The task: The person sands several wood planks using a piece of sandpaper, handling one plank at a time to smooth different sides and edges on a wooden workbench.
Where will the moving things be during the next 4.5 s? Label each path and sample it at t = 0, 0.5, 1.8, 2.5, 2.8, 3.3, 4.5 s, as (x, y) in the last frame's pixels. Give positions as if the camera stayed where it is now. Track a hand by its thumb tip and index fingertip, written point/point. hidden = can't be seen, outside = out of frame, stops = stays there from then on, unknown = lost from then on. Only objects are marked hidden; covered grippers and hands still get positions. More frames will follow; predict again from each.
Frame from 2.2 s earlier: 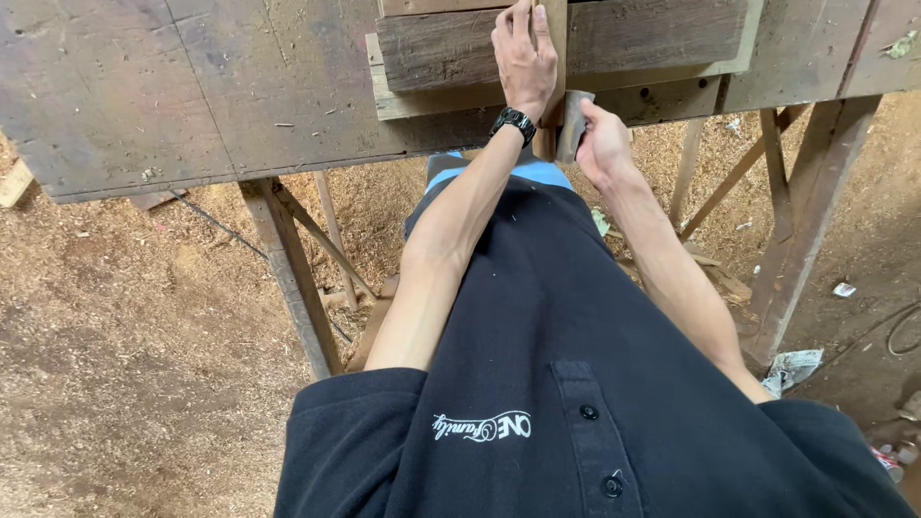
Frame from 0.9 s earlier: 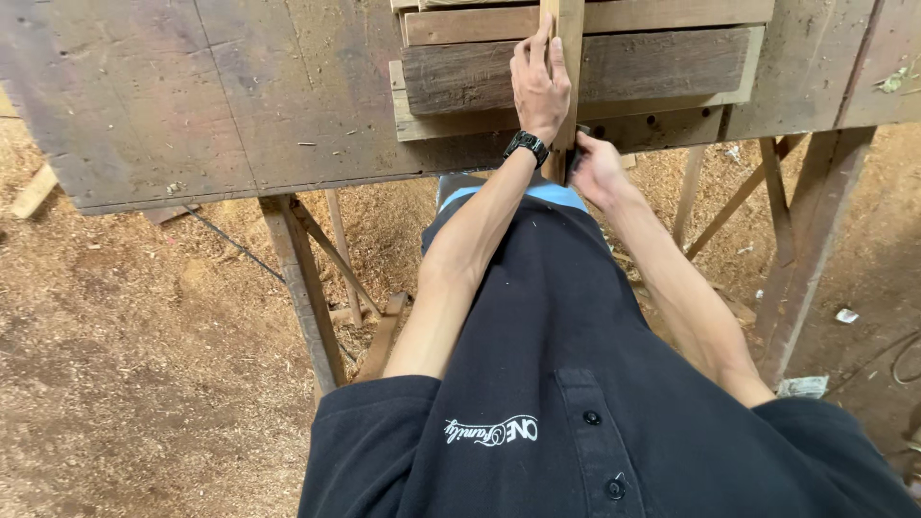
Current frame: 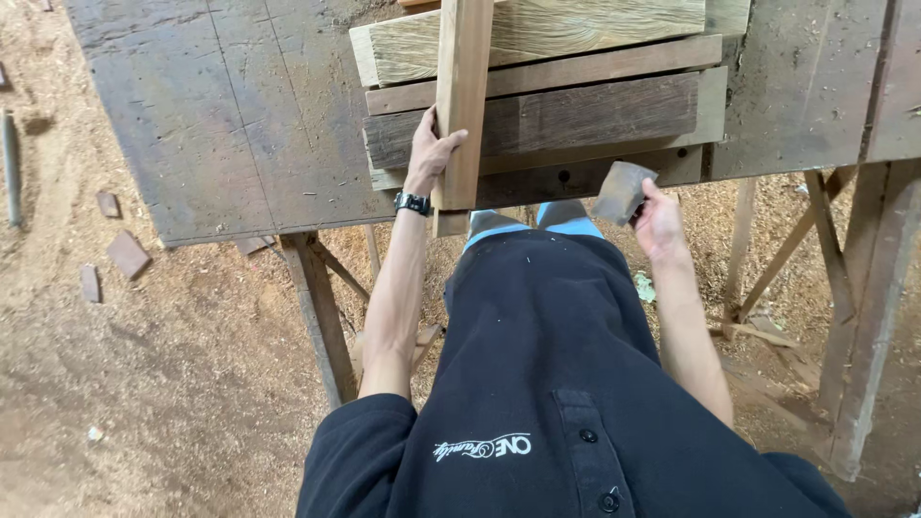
light brown wood plank with tenon ends: (463, 72) (454, 58) (432, 79) (428, 73) (431, 72) (423, 74) (421, 65)
dark brown piece of sandpaper: (623, 193) (644, 137) outside (462, 40) outside outside outside
left hand: (465, 133)/(441, 102) (457, 132)/(443, 104) (444, 129)/(425, 84) (444, 128)/(424, 81) (444, 130)/(423, 83) (442, 129)/(415, 83) (445, 124)/(414, 77)
right hand: (649, 179)/(632, 174) (665, 117)/(648, 116) (420, 31)/(419, 9) (439, 63)/(440, 40) outside (433, 19)/outside outside

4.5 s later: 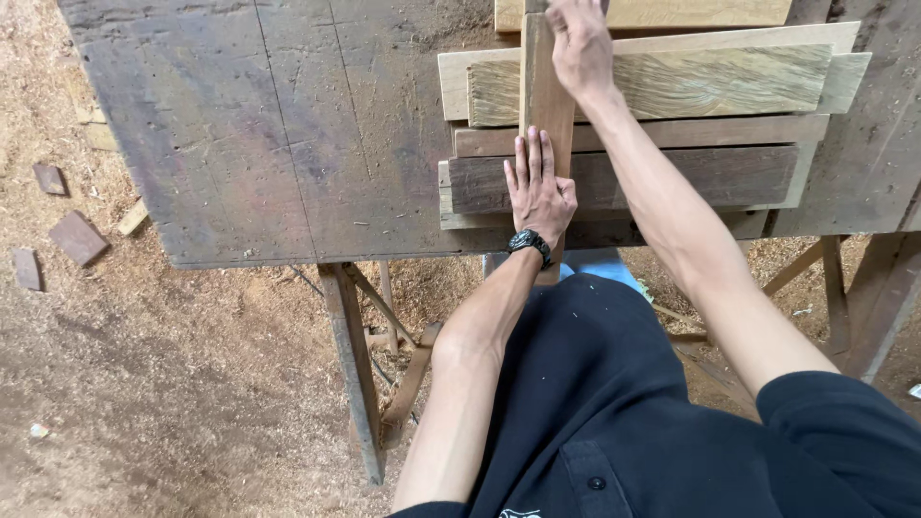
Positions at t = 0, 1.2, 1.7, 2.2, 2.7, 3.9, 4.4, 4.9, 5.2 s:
light brown wood plank with tenon ends: (547, 118) (552, 110) (552, 107) (558, 104) (558, 102) (561, 83) (558, 127) stops
dark brown piece of sandpaper: (587, 4) outside outside outside outside (589, 71) (585, 54) (586, 75) (581, 77)
left hand: (558, 182)/(541, 134) (565, 172)/(546, 124) (567, 170)/(547, 121) (572, 167)/(553, 118) (574, 164)/(555, 115) (584, 150)/(561, 108) (549, 132)/(540, 84) (583, 119)/(597, 67) (570, 106)/(606, 69)
right hand: (556, 15)/(548, 10) (564, 25)/(548, 3) (555, 33)/(540, 10) (563, 14)/outside (553, 12)/outside (572, 97)/(571, 76) (554, 99)/(564, 60) (556, 178)/(610, 148) (563, 165)/(596, 138)

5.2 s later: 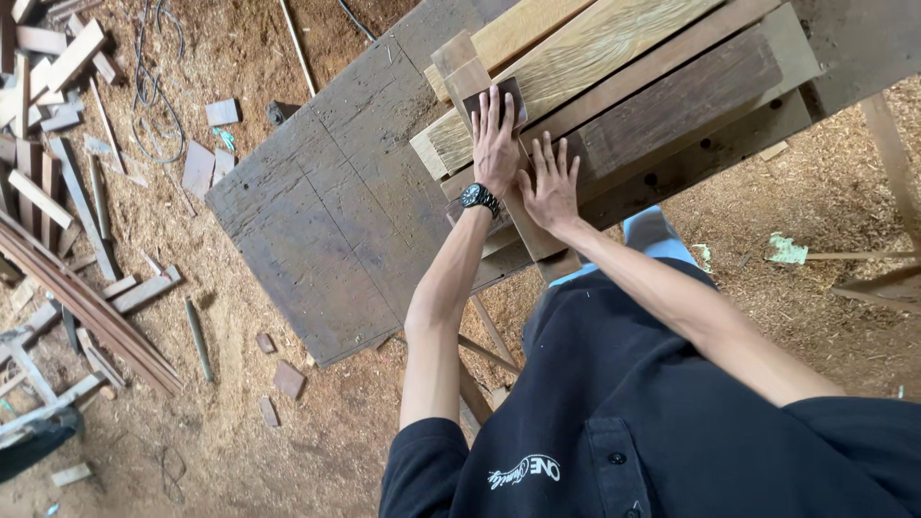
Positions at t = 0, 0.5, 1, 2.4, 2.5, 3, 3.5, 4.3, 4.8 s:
light brown wood plank with tenon ends: (507, 150) (500, 144) (498, 137) (500, 130) (500, 132) (497, 134) (500, 133) (501, 142) (500, 132)
dark brown piece of sandpaper: (495, 107) (493, 99) (490, 96) (483, 53) (489, 73) (473, 49) (493, 75) (493, 78) (511, 115)
left hand: (505, 130)/(507, 90) (509, 126)/(507, 90) (504, 122)/(505, 86) (511, 65)/(500, 37) (512, 87)/(507, 58) (500, 57)/(490, 30) (508, 90)/(507, 56) (519, 94)/(515, 63) (522, 141)/(529, 102)
right hand: (523, 174)/(540, 139) (516, 169)/(527, 135) (528, 170)/(546, 157) (529, 177)/(548, 176) (528, 178)/(547, 176) (528, 178)/(547, 177) (527, 178)/(546, 175) (521, 178)/(548, 174) (526, 172)/(549, 166)

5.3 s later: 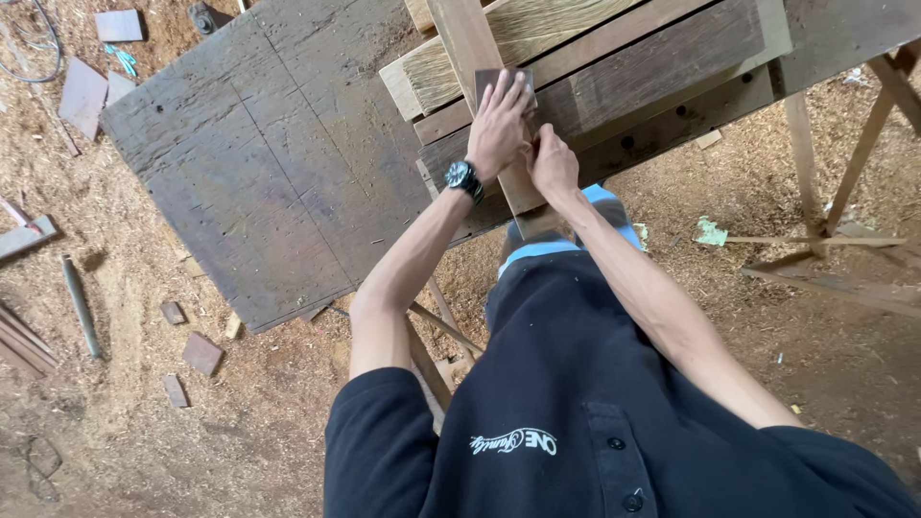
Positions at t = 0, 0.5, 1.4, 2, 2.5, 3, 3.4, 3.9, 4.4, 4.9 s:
light brown wood plank with tenon ends: (492, 101) (497, 93) (486, 74) (489, 76) (497, 86) (496, 79) (494, 80) (492, 85) (484, 92) (490, 94)
dark brown piece of sandpaper: (505, 92) (485, 10) (489, 46) (492, 55) (476, 14) (467, 13) (479, 57) (450, 11) (459, 84) (462, 74)
left hand: (518, 131)/(525, 81) (501, 25)/outside (501, 75)/(508, 29) (504, 77)/(513, 40) (497, 32)/outside (497, 28)/outside (498, 71)/(494, 39) (480, 25)/outside (488, 97)/(477, 71) (489, 82)/(477, 60)
right hand: (522, 142)/(542, 140) (491, 159)/(509, 110) (501, 159)/(505, 110) (501, 163)/(509, 113) (504, 166)/(511, 114) (506, 165)/(514, 113) (504, 167)/(510, 114) (502, 166)/(507, 116) (496, 171)/(504, 118) (519, 193)/(553, 168)

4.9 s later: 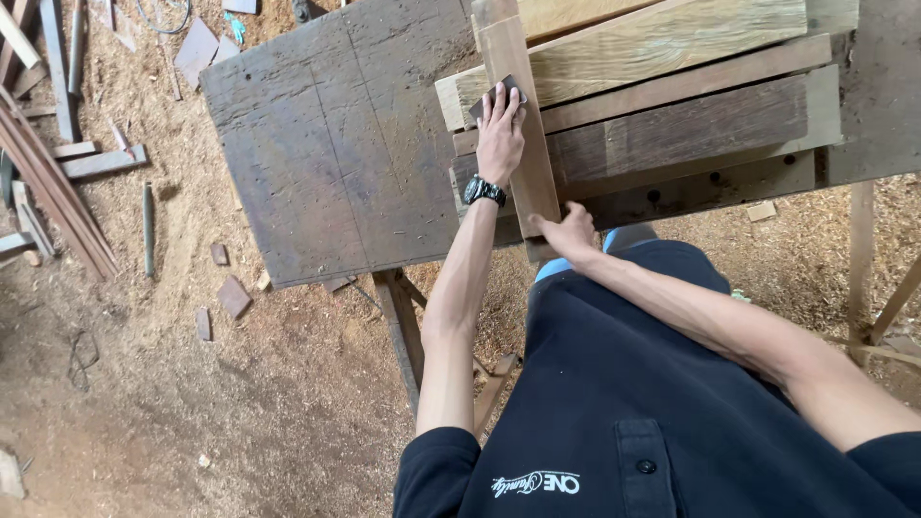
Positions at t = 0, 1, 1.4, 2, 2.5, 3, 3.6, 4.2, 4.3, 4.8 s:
light brown wood plank with tenon ends: (521, 124) (532, 116) (535, 112) (549, 109) (550, 101) (540, 97) (540, 103) (539, 106) (542, 105) (525, 103)
dark brown piece of sandpaper: (498, 101) (509, 104) (517, 143) (517, 84) (527, 146) (519, 149) (504, 98) (522, 133) (515, 121) (528, 185)
left hand: (521, 113)/(514, 91) (536, 113)/(527, 89) (538, 154)/(527, 129) (540, 92)/(524, 66) (553, 156)/(542, 128) (533, 169)/(525, 139) (525, 101)/(509, 76) (541, 132)/(528, 110) (537, 120)/(522, 99) (547, 197)/(535, 174)
right hand: (528, 221)/(567, 204) (545, 219)/(549, 227) (549, 221)/(553, 236) (548, 212)/(558, 226) (563, 208)/(564, 221) (558, 200)/(558, 217) (556, 200)/(563, 219) (556, 205)/(565, 222) (555, 202)/(565, 222) (559, 197)/(581, 202)

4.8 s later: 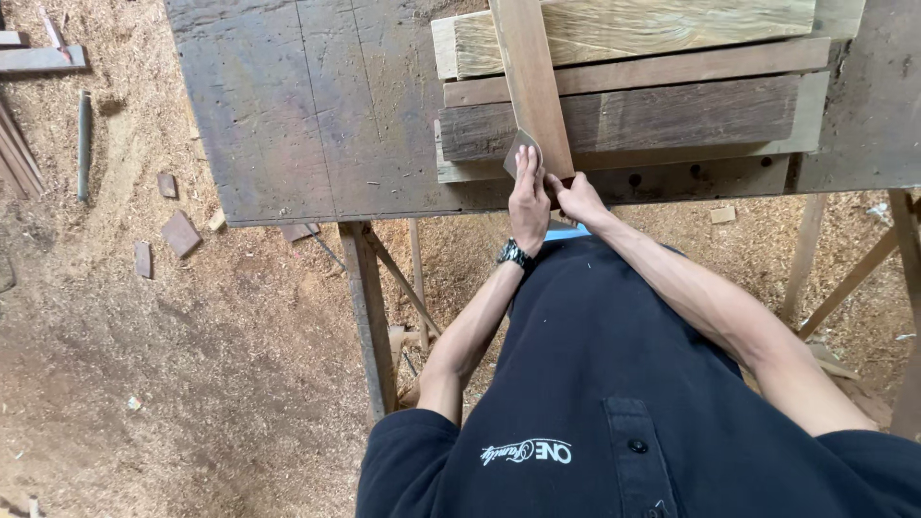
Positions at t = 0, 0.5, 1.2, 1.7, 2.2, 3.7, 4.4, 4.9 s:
light brown wood plank with tenon ends: (531, 72) (539, 75) (530, 70) (530, 73) (526, 74) (554, 48) (561, 46) (531, 79)
dark brown piece of sandpaper: (522, 155) (532, 164) (526, 158) (520, 136) (517, 116) outside (551, 40) outside
left hand: (539, 171)/(531, 144) (545, 176)/(537, 150) (540, 177)/(531, 150) (536, 153)/(530, 126) (537, 134)/(537, 106) outside (548, 71)/(572, 41) outside
right hand: (550, 175)/(569, 185) (554, 174)/(561, 186) (554, 183)/(566, 182) (552, 182)/(561, 184) (556, 172)/(559, 179) (604, 178)/(604, 181) (572, 187)/(573, 194) (553, 201)/(556, 210)

